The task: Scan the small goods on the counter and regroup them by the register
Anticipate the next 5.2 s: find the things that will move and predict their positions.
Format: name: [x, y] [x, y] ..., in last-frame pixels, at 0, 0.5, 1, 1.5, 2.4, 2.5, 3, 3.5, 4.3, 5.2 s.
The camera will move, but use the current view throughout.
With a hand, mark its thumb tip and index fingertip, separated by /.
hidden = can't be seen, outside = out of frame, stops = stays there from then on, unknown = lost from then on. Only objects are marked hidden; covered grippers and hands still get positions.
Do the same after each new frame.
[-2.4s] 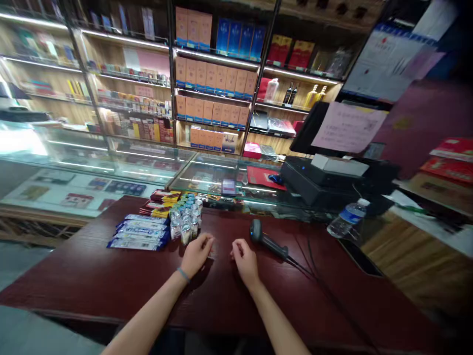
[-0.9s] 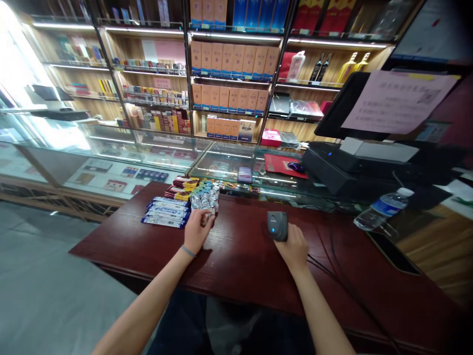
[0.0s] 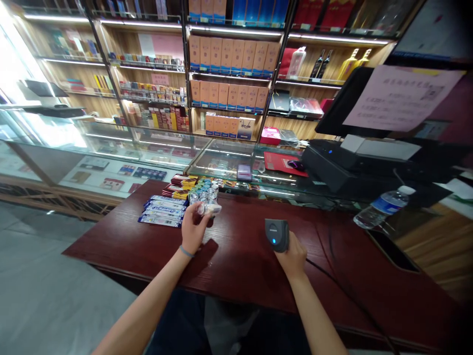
gray handheld barcode scanner: [277, 235] [270, 237] [268, 242] [294, 239] [335, 250] [335, 250] [334, 249] [308, 235] [262, 231] [264, 234]
small silver-capped candy bottle: [211, 209] [237, 205] [235, 203] [252, 212] [294, 201] stops
small silver-capped candy bottle: [209, 209] [209, 209] [209, 209] [209, 209] [209, 209] [209, 209] [209, 209] [209, 209] [213, 207] [232, 203]
left hand: [208, 213]/[200, 203] [234, 206]/[227, 203] [232, 205]/[225, 202] [257, 212]/[249, 206] [303, 202]/[292, 199] [304, 202]/[293, 199] [304, 204]/[292, 197] [261, 204]/[259, 196] [216, 214]/[214, 200] [227, 203]/[224, 197]
right hand: [280, 239]/[281, 232] [271, 242]/[274, 229] [270, 248]/[270, 235] [295, 245]/[295, 234] [333, 252]/[338, 241] [333, 252]/[337, 242] [331, 251]/[336, 241] [306, 239]/[310, 230] [266, 235]/[266, 226] [266, 238]/[269, 224]

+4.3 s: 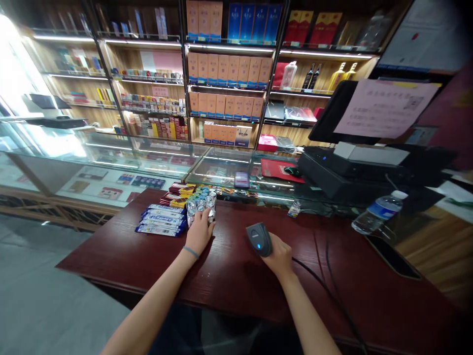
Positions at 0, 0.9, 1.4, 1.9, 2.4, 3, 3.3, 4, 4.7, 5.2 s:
gray handheld barcode scanner: [259, 240] [261, 243] [255, 247] [268, 243] [329, 252] [337, 250] [337, 251] [326, 248] [254, 236] [255, 241]
small silver-capped candy bottle: [211, 216] [229, 211] [226, 212] [231, 213] [275, 219] [296, 214] stops
left hand: [214, 223]/[211, 209] [225, 211]/[221, 205] [222, 212]/[217, 206] [227, 213]/[222, 209] [283, 221]/[274, 216] [304, 221]/[294, 212] [298, 221]/[294, 215] [282, 217]/[277, 208] [194, 217]/[190, 211] [197, 219]/[195, 209]
right hand: [263, 244]/[264, 234] [264, 247]/[267, 233] [257, 252]/[257, 239] [271, 248]/[271, 236] [329, 259]/[334, 246] [337, 255]/[343, 245] [338, 255]/[342, 243] [326, 253]/[330, 239] [255, 242]/[257, 230] [255, 245]/[257, 234]

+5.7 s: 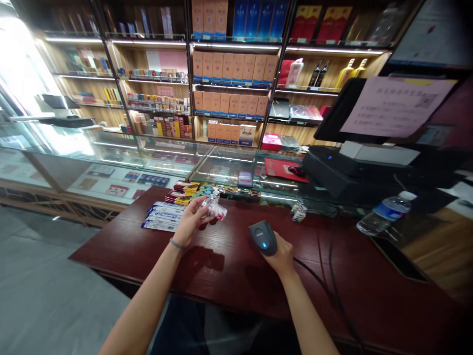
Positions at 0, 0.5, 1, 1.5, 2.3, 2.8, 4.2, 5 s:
gray handheld barcode scanner: [264, 238] [268, 237] [259, 240] [264, 238] [329, 247] [333, 246] [328, 247] [263, 229]
small silver-capped pink candy bottle: [217, 210] [239, 206] [235, 208] [237, 210] [278, 212] [288, 206] stops
left hand: [207, 207]/[206, 199] [234, 207]/[229, 202] [230, 208]/[226, 199] [232, 209]/[229, 201] [287, 213]/[277, 208] [296, 207]/[287, 202] [286, 211]/[282, 202] [208, 211]/[203, 203]
right hand: [263, 242]/[266, 232] [266, 240]/[270, 231] [262, 246]/[263, 230] [266, 244]/[268, 233] [328, 251]/[333, 243] [333, 251]/[336, 239] [328, 251]/[331, 242] [263, 234]/[266, 226]

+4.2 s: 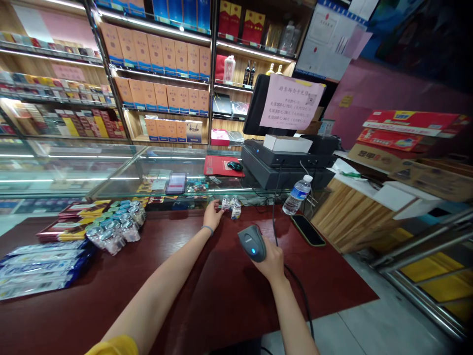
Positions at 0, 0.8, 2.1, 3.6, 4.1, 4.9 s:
gray handheld barcode scanner: [253, 244] [185, 246] [190, 255] [250, 238] [248, 239] [246, 237]
small silver-capped pink candy bottle: [112, 242] [110, 241] [161, 222] [223, 209] [224, 210] [226, 211]
left hand: [223, 211]/[220, 201] [107, 243]/[99, 233] [155, 225]/[148, 219] [229, 215]/[221, 208] [226, 216]/[222, 211] [211, 218]/[206, 209]
right hand: [253, 247]/[255, 238] [184, 253]/[188, 242] [191, 261]/[194, 243] [248, 243]/[253, 231] [247, 243]/[252, 230] [243, 242]/[248, 230]

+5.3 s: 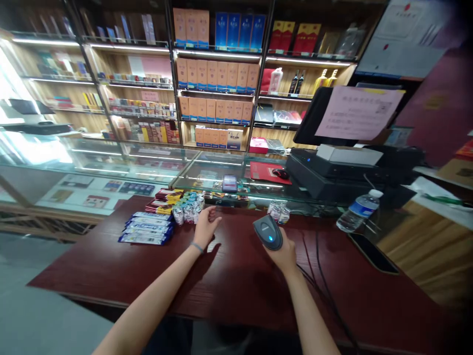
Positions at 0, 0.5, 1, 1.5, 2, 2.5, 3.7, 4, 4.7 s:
gray handheld barcode scanner: [268, 233] [251, 238] [252, 241] [249, 242] [241, 248] [250, 244] [309, 246] [309, 247] [312, 249]
small silver-capped pink candy bottle: [198, 212] [198, 213] [200, 216] [212, 217] [213, 219] [214, 219] [266, 224] [273, 221] [272, 217]
left hand: [219, 217]/[215, 208] [200, 219]/[197, 207] [198, 219]/[195, 209] [204, 218]/[204, 218] [206, 216]/[207, 218] [207, 218]/[206, 216] [274, 217]/[271, 210] [278, 220]/[273, 212] [281, 223]/[275, 215]
right hand: [265, 239]/[270, 228] [249, 244]/[252, 232] [250, 246]/[253, 234] [250, 248]/[252, 235] [247, 256]/[244, 243] [251, 250]/[252, 238] [304, 251]/[312, 241] [305, 252]/[311, 240] [311, 254]/[315, 243]

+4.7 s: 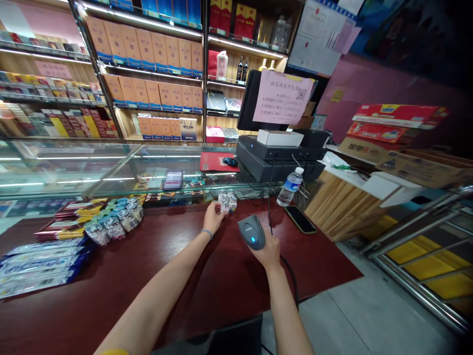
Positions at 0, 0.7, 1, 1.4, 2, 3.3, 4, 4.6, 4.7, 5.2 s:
gray handheld barcode scanner: [252, 233] [248, 234] [228, 237] [191, 241] [190, 248] [180, 263] [215, 242] [254, 232] stops
small silver-capped pink candy bottle: [98, 234] [98, 234] [98, 234] [101, 230] [108, 233] [133, 229] [152, 233] [221, 214] [223, 212] [225, 216]
left hand: [227, 212]/[222, 206] [205, 220]/[199, 210] [153, 225]/[149, 217] [113, 234]/[104, 220] [116, 236]/[112, 227] [117, 233]/[120, 224] [150, 228]/[149, 223] [226, 218]/[219, 214] stops
right hand: [251, 237]/[254, 226] [247, 239]/[251, 228] [226, 242]/[230, 231] [191, 247]/[194, 234] [190, 252]/[192, 240] [187, 266]/[181, 254] [218, 248]/[217, 234] [254, 237]/[257, 224] [255, 237]/[258, 225] [254, 239]/[256, 228]

